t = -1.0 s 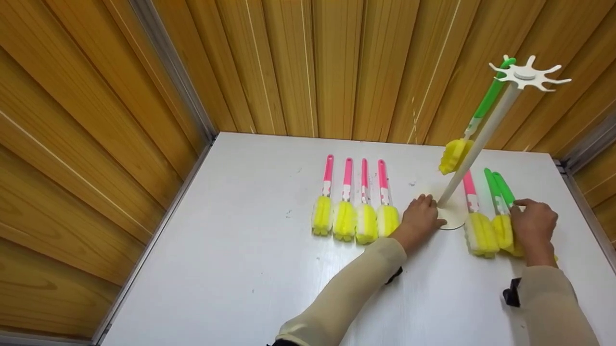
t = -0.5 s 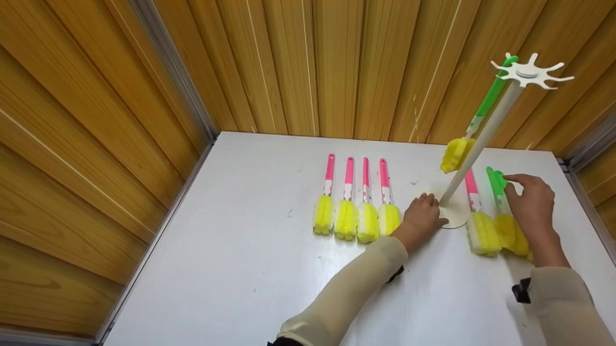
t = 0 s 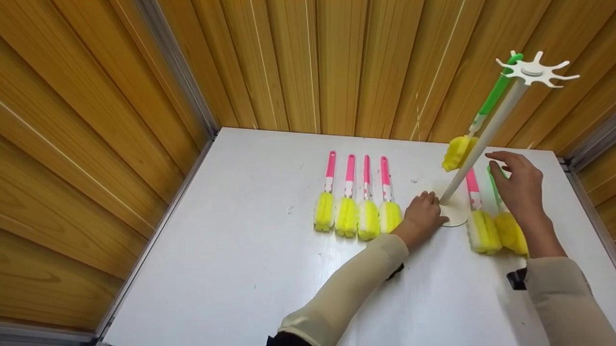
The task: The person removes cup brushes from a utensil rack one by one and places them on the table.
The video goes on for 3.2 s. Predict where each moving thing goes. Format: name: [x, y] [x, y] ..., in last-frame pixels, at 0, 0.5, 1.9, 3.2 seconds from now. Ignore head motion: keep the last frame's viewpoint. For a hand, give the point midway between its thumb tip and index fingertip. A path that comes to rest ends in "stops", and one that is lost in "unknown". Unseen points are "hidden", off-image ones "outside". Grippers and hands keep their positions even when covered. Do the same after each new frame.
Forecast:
green-handled cup brush with yellow sponge: [479, 118] [479, 118] [477, 117] [495, 99]
right hand: [495, 161] [496, 141] [479, 123] [496, 107]

